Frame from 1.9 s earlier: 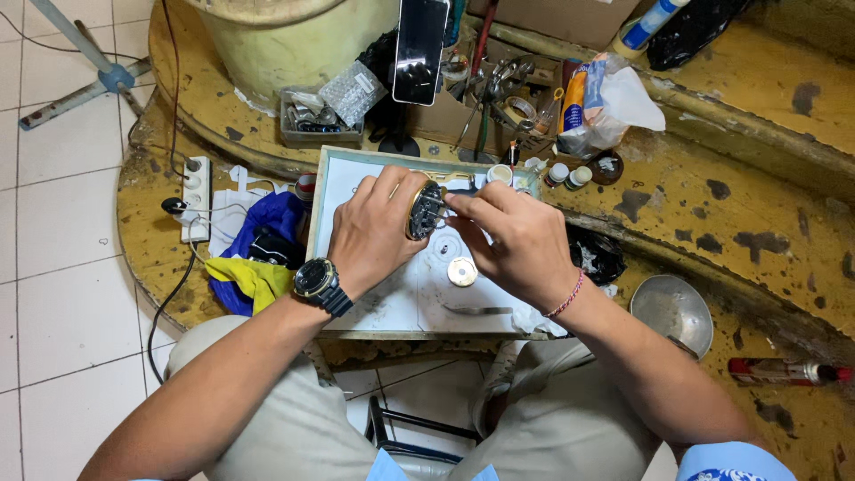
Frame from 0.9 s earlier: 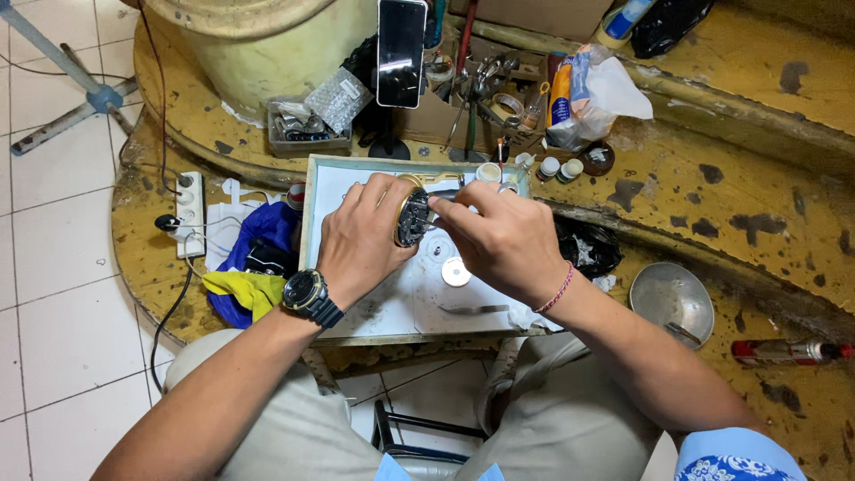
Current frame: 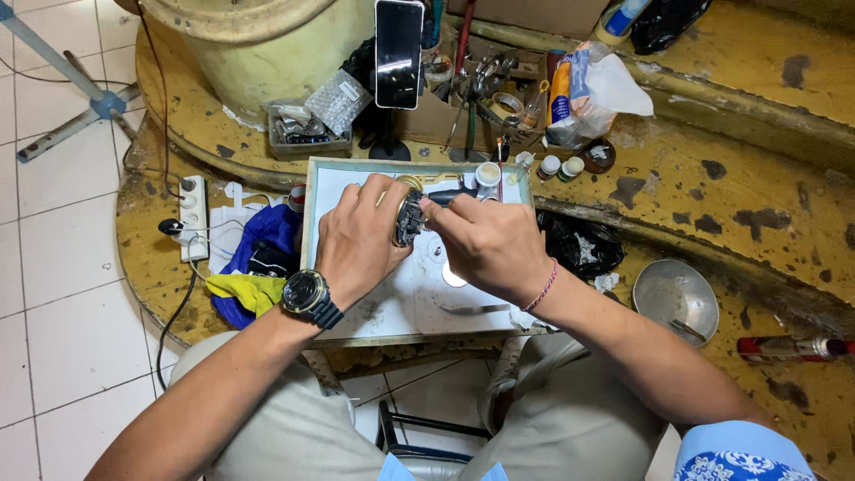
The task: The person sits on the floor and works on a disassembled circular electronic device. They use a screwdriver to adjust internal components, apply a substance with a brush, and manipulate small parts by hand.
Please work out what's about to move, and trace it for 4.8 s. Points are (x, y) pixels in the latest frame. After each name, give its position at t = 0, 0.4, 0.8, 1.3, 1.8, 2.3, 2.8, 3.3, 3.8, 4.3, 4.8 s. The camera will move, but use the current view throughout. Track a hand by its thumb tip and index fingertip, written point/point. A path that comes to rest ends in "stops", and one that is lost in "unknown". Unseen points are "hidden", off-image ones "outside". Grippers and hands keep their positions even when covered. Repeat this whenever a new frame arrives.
round gold and dark gray reel mechanism: (407, 216) (406, 210) (404, 213) (404, 215) (403, 216) (381, 192) (371, 192) (408, 216) (414, 219) (393, 199) (416, 221)
left hand: (401, 241)/(404, 197) (407, 231)/(401, 184) (414, 232)/(404, 183) (410, 234)/(405, 187) (403, 232)/(409, 189) (393, 207)/(375, 166) (410, 221)/(363, 154) (419, 233)/(406, 186) (411, 226)/(412, 183) (435, 238)/(396, 184) (448, 257)/(416, 195)
right hand: (441, 215)/(424, 210) (451, 210)/(444, 201) (457, 207)/(453, 203) (454, 208)/(449, 203) (450, 211)/(444, 206) (458, 213)/(448, 199) (422, 315)/(412, 310) (438, 228)/(432, 234) (436, 227)/(433, 236) (537, 176)/(543, 155) (516, 155)/(528, 150)

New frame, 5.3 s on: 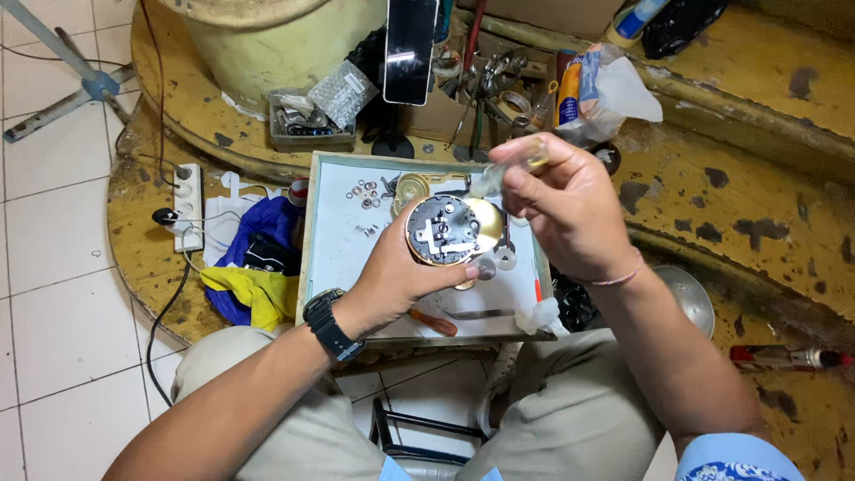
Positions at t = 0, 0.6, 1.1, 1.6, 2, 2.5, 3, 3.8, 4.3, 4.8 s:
round gold and dark gray reel mechanism: (445, 230) (457, 242) stops
small clear oil bottle: (512, 166) (496, 195) (473, 198) (466, 201) (462, 201) (466, 202) (466, 201) (481, 199) (475, 208) (462, 213)
left hand: (483, 274)/(460, 207) (484, 288)/(472, 216) (478, 289)/(470, 221) (480, 287)/(472, 217) (480, 287)/(472, 218) (478, 288)/(471, 221) (476, 287)/(470, 220) (481, 283)/(471, 212) (475, 282)/(463, 218) (473, 287)/(467, 221)
right hand: (501, 174)/(497, 153) (468, 196)/(500, 202) (460, 194)/(495, 201) (457, 197)/(489, 203) (457, 194)/(491, 202) (459, 200)/(493, 207) (458, 200)/(492, 207) (461, 189)/(492, 198) (448, 210)/(482, 215) (442, 215)/(476, 218)

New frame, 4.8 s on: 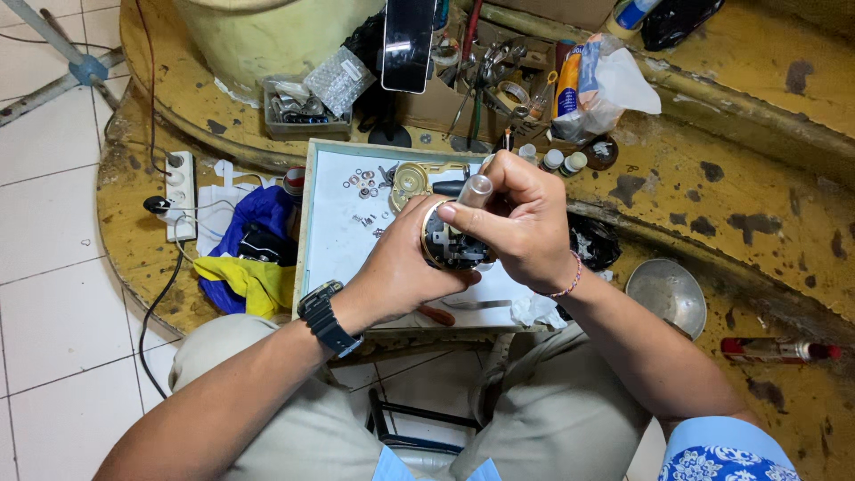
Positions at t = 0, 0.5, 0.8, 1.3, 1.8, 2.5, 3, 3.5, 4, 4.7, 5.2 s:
round gold and dark gray reel mechanism: (454, 235) (455, 234) (454, 232) (452, 234) (454, 235) (445, 223) (445, 227) (446, 225) (446, 227) (451, 231) (436, 217)
small clear oil bottle: (473, 196) (506, 182) (517, 188) (498, 202) (484, 209) hidden (539, 217) (552, 211) (519, 220) (566, 197) hidden
left hand: (473, 277)/(468, 211) (474, 274)/(463, 208) (470, 274)/(459, 206) (475, 273)/(463, 212) (475, 276)/(463, 212) (476, 270)/(463, 199) (476, 272)/(459, 200) (476, 273)/(460, 203) (471, 270)/(456, 197) (478, 276)/(467, 207) (467, 257)/(446, 196)
right hand: (444, 204)/(478, 208) (469, 179)/(495, 186) (473, 181)/(491, 186) (446, 205)/(475, 208) (443, 211)/(473, 214) (500, 193)/(524, 201) (468, 220)/(496, 217) (479, 210)/(513, 214) (457, 224)/(491, 225) (463, 199)/(495, 203) (546, 131)/(567, 132)

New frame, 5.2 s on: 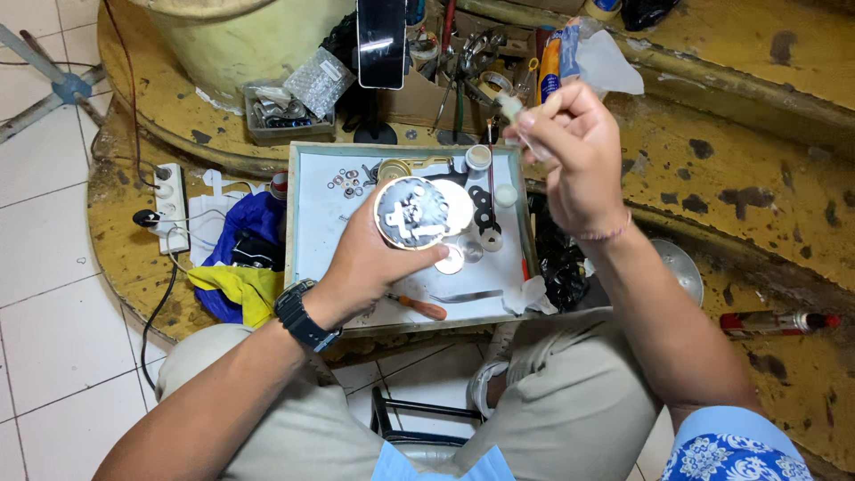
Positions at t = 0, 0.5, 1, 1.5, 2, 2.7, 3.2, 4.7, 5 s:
round gold and dark gray reel mechanism: (414, 212) (369, 196) (359, 200) (377, 215) (404, 229) (404, 226) (405, 227) (409, 233) (412, 235)
small clear oil bottle: (525, 126) (516, 155) (505, 150) stops
red-handled paintbrush: (490, 174) (490, 174) (492, 180) (559, 137) (533, 238) (515, 270) (501, 259) (470, 207) (472, 210)
left hand: (447, 249)/(423, 191) (422, 220)/(381, 183) (407, 227)/(363, 180) (413, 249)/(378, 183) (431, 264)/(413, 196) (427, 259)/(410, 199) (431, 259)/(411, 199) (411, 236)/(411, 196) (415, 239)/(415, 200)
right hand: (518, 120)/(538, 119) (508, 161)/(512, 140) (500, 181)/(489, 179) (548, 121)/(543, 123) (508, 231)/(491, 226) (481, 265)/(470, 256) (471, 256)/(460, 250) (430, 255)/(460, 209) (430, 260)/(456, 213)

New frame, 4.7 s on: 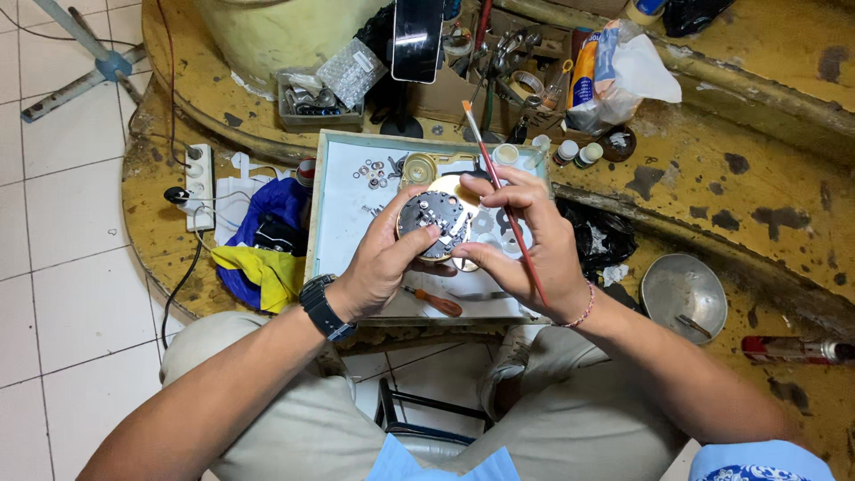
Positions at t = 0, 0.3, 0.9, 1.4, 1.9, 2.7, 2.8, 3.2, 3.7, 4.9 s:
round gold and dark gray reel mechanism: (434, 224) (437, 227) (421, 215) (421, 216) (420, 215) (421, 217) (421, 218) (421, 216) (446, 240) (449, 254)
red-handled paintbrush: (504, 200) (504, 205) (558, 296) (517, 303) (516, 299) (518, 295) (526, 296) (525, 296) (630, 223) (547, 269)
left hand: (436, 228)/(438, 188) (440, 231)/(441, 193) (423, 221)/(418, 186) (422, 226)/(415, 188) (423, 226)/(413, 186) (425, 225)/(416, 188) (426, 226)/(419, 190) (425, 223)/(417, 182) (448, 257)/(462, 211) (449, 277)/(471, 231)
right hand: (454, 248)/(488, 204) (454, 253)/(484, 208) (528, 290)/(502, 281) (487, 290)/(471, 285) (485, 286)/(468, 282) (491, 285)/(477, 280) (496, 283)/(482, 282) (499, 287)/(485, 284) (592, 218)/(550, 227) (496, 262)/(488, 269)

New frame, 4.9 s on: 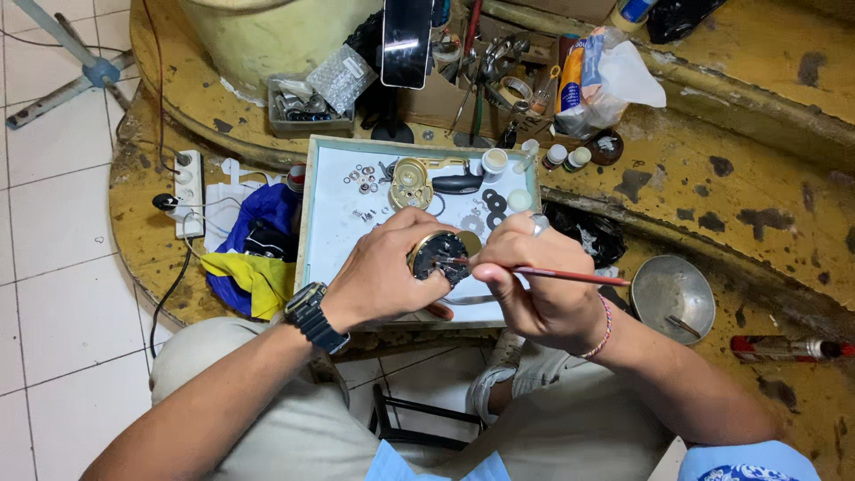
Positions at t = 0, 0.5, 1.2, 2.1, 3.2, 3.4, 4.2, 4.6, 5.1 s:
round gold and dark gray reel mechanism: (440, 258) (434, 234) (428, 228) (434, 232) stops
red-handled paintbrush: (534, 271) (572, 301) (491, 208) (479, 207) (473, 226) stops
left hand: (440, 281)/(461, 235) (424, 242)/(444, 202) (419, 234)/(440, 195) (419, 246)/(446, 204) (415, 254)/(446, 208) (416, 252)/(445, 207) (417, 250)/(449, 204) (420, 243)/(445, 207) (415, 250)/(443, 206)
right hand: (484, 265)/(476, 272) (533, 295)/(506, 279) (452, 247)/(470, 199) (432, 270)/(467, 196) (429, 272)/(452, 227) (429, 272)/(455, 226) (430, 278)/(459, 221) stops

